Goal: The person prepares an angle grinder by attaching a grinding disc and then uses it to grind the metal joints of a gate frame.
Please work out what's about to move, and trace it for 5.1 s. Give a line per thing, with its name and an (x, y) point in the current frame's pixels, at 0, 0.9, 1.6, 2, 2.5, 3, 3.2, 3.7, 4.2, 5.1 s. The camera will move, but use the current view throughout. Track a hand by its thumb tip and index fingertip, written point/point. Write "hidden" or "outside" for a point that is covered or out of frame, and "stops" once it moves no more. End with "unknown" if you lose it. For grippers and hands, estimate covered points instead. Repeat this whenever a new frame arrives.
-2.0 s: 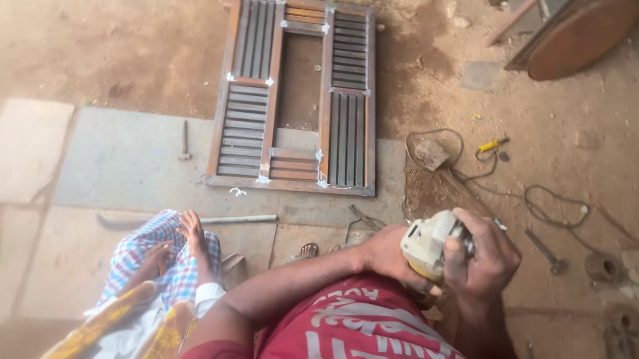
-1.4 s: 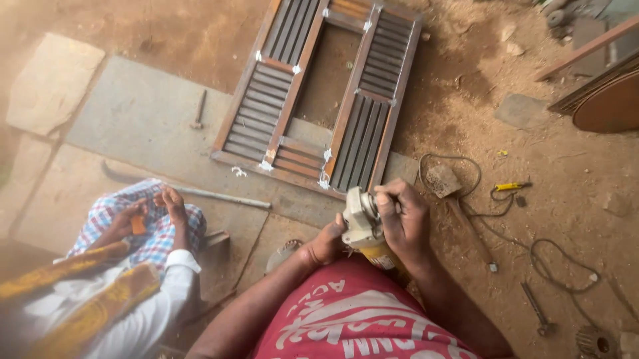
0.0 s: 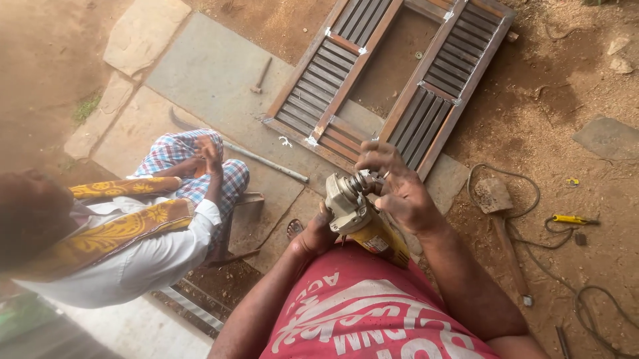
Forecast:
yellow angle grinder: (365, 221) (366, 218) (363, 197) (387, 192) (389, 197) (386, 205) (388, 209) (389, 210) (375, 198) (378, 215)
small round grinding disc: hidden hidden (329, 213) (322, 210) (335, 202) (343, 175) (369, 175) (365, 176) (350, 161) (347, 164)
small metal lock nut: (372, 182) (367, 174) hidden hidden hidden hidden hidden hidden hidden (369, 149)
left hand: (321, 207)/(361, 195) (321, 197)/(364, 180) (315, 181)/(348, 185) (316, 192)/(335, 184) (335, 188)/(337, 189) (330, 164)/(336, 164) (357, 173)/(359, 166) (348, 178)/(347, 172) (378, 206)/(385, 192) (371, 210)/(378, 193)
right hand: (371, 197)/(361, 167) (377, 181)/(356, 155) (380, 240)/(375, 212) (390, 233)/(404, 203) (390, 236)/(403, 211) (393, 242)/(407, 212) (394, 243)/(407, 210) (395, 242)/(411, 210) (381, 235)/(399, 202) (338, 190)/(344, 149)

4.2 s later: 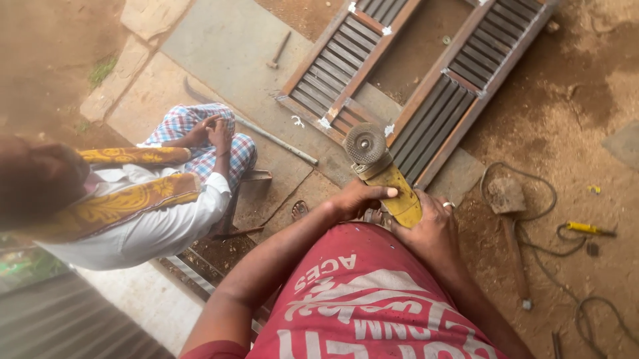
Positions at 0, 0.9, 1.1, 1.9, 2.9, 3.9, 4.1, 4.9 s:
yellow angle grinder: (388, 183) (390, 201) (388, 193) (387, 201) (386, 201) (386, 203) (381, 188) (381, 196)
small round grinding disc: (364, 143) (361, 145) (364, 143) (361, 146) (361, 147) (360, 147) (381, 140) (401, 158)
small metal lock nut: hidden (388, 131) (409, 141) (359, 149) (359, 149) hidden hidden hidden
left hand: (391, 193)/(398, 178) (383, 195)/(392, 177) (388, 195)/(391, 174) (387, 199)/(388, 183) (386, 199)/(390, 177) (388, 201)/(391, 173) (387, 211)/(391, 182) (354, 185)/(394, 171)
right hand: (391, 222)/(413, 189) (350, 173)/(361, 130) (396, 151)/(397, 123) (359, 152)/(362, 143) (364, 152)/(372, 142) (365, 157)/(363, 139) (366, 168)/(373, 138) (402, 157)/(397, 148)

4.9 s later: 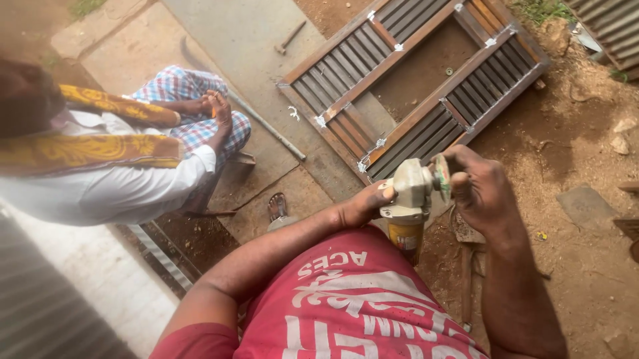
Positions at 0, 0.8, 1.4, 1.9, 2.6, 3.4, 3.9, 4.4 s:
yellow angle grinder: (407, 209) (421, 208) (438, 221) (437, 219) (431, 166) (438, 86) (388, 63) (351, 109)
small round grinding disc: (441, 177) (466, 186) (487, 208) (476, 202) (428, 122) (450, 34) hidden hidden
left hand: (389, 193)/(420, 188) (410, 200)/(432, 193) (428, 213)/(445, 206) (416, 243)/(447, 215) (430, 191)/(412, 156) (387, 161)/(398, 138) (371, 128)/(363, 131) (334, 133)/(337, 141)
right hand: (457, 177)/(436, 167) (457, 193)/(461, 188) (503, 204)/(490, 204) (494, 198)/(477, 193) (404, 200)/(437, 172) (416, 102)/(426, 86) (382, 71)/(385, 72) (355, 119)/(355, 101)

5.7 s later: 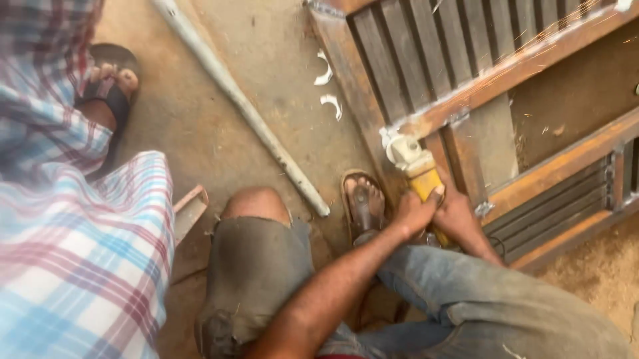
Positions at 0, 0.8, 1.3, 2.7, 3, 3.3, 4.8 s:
yellow angle grinder: (419, 172) (416, 165) (414, 165) (419, 163) (416, 168) (415, 165) (453, 166)
left hand: (438, 183)/(423, 187) (436, 185)/(426, 193) (434, 182)/(427, 178) (430, 184)/(425, 183) (431, 185)/(424, 181) (429, 187)/(420, 184) (468, 187)/(454, 181)
right hand: (430, 186)/(438, 157) (424, 192)/(436, 160) (426, 184)/(437, 153) (428, 187)/(446, 156) (427, 191)/(442, 160) (424, 199)/(439, 164) (448, 188)/(470, 168)

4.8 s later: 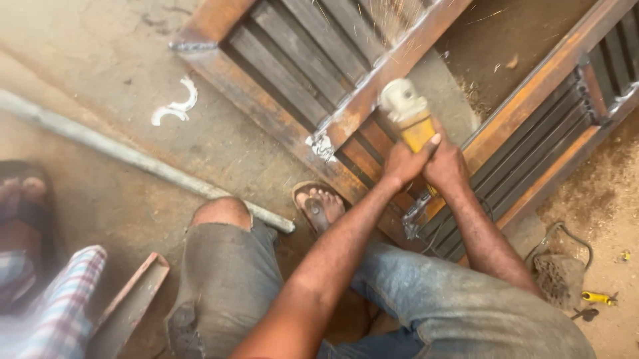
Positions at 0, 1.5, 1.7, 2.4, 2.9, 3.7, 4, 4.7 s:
left hand: (434, 138)/(421, 132) (438, 153)/(424, 146) (436, 137)/(422, 132) (438, 140)/(427, 143) (438, 140)/(422, 157) (437, 139)/(423, 135) stops

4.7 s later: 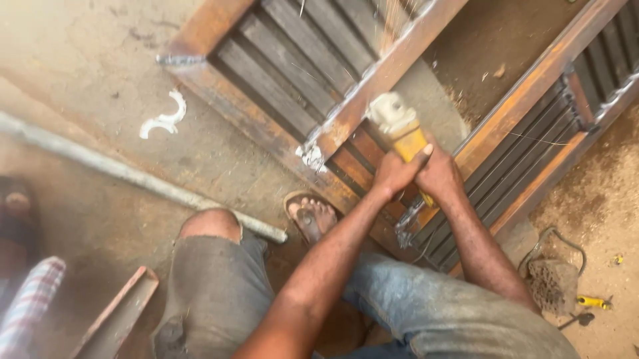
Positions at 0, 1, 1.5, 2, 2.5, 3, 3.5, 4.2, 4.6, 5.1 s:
yellow angle grinder: (404, 135) (406, 131) (408, 137) (402, 143) (410, 141) (396, 150) (396, 150) (239, 102) (179, 86) (168, 74)
left hand: (427, 148)/(416, 142) (427, 151)/(413, 146) (427, 158)/(416, 159) (430, 162)/(417, 169) (434, 162)/(419, 164) (417, 163)/(397, 169) (422, 171)/(404, 173) (271, 110)/(281, 102) (200, 87)/(223, 83) (196, 82)/(221, 88)
right hand: (403, 158)/(418, 133) (404, 164)/(418, 140) (408, 164)/(421, 141) (410, 167)/(425, 139) (410, 168)/(424, 152) (398, 179)/(411, 156) (403, 176)/(411, 145) (260, 158)/(231, 62) (197, 115)/(169, 52) (184, 106)/(155, 40)

